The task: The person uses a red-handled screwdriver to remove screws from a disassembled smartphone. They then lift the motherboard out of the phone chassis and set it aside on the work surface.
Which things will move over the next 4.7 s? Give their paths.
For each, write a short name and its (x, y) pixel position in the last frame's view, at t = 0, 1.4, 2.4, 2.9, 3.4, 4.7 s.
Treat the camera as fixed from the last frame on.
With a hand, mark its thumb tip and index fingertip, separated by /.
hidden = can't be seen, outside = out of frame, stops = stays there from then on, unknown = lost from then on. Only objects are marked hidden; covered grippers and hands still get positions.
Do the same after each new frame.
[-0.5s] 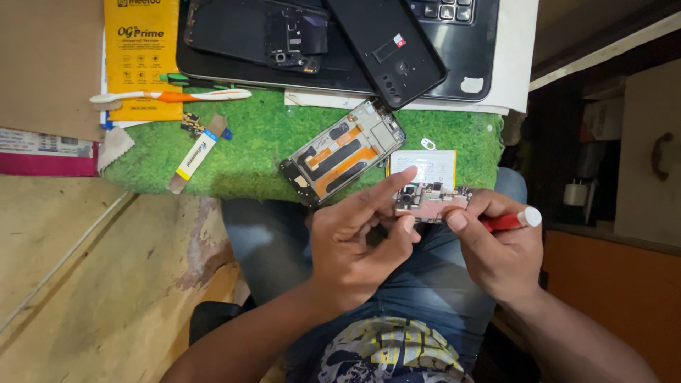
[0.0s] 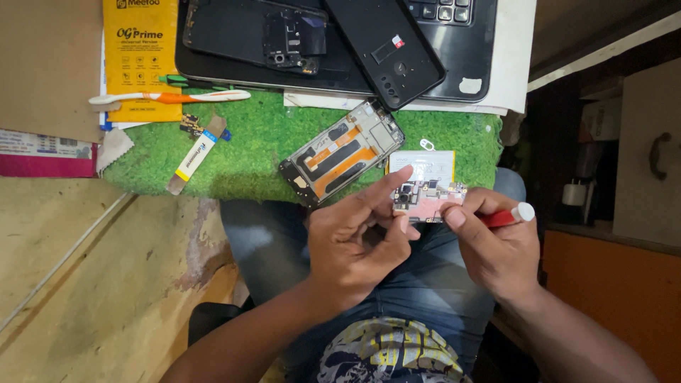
phone motherboard with copper shielding: (429, 201) (420, 196) (425, 192) stops
red-handled screwdriver: (490, 221) (479, 217) (449, 230) (533, 189) (499, 219) (492, 221)
left hand: (408, 225)/(403, 168) (402, 225)/(394, 171) (413, 225)/(403, 168) (403, 212)/(399, 163) stops
right hand: (455, 215)/(460, 228) (450, 213)/(432, 212) (453, 200)/(444, 212) (639, 184)/(546, 180) (497, 230)/(512, 213) (495, 229)/(507, 213)

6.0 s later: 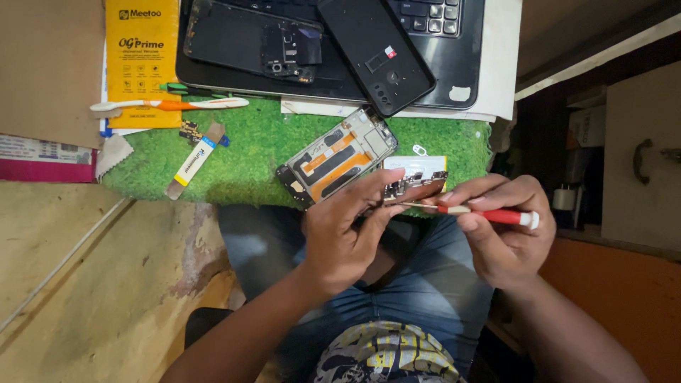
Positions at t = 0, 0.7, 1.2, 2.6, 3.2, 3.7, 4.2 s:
phone motherboard with copper shielding: (415, 188) (404, 176) (410, 180) (407, 185) (401, 178) (370, 152) (331, 125)
red-handled screwdriver: (471, 212) (495, 213) (467, 215) (495, 210) (510, 195) (451, 185) (434, 132)
left hand: (390, 206)/(391, 170) (386, 198)/(383, 157) (388, 202)/(388, 159) (381, 202)/(388, 159) (380, 196)/(383, 153) (365, 178)/(348, 133) (320, 147)/(310, 99)
right hand: (470, 215)/(487, 203) (493, 216)/(516, 197) (469, 229)/(480, 211) (508, 217)/(525, 201) (521, 199)/(544, 181) (441, 187)/(429, 166) (439, 170)/(416, 151)

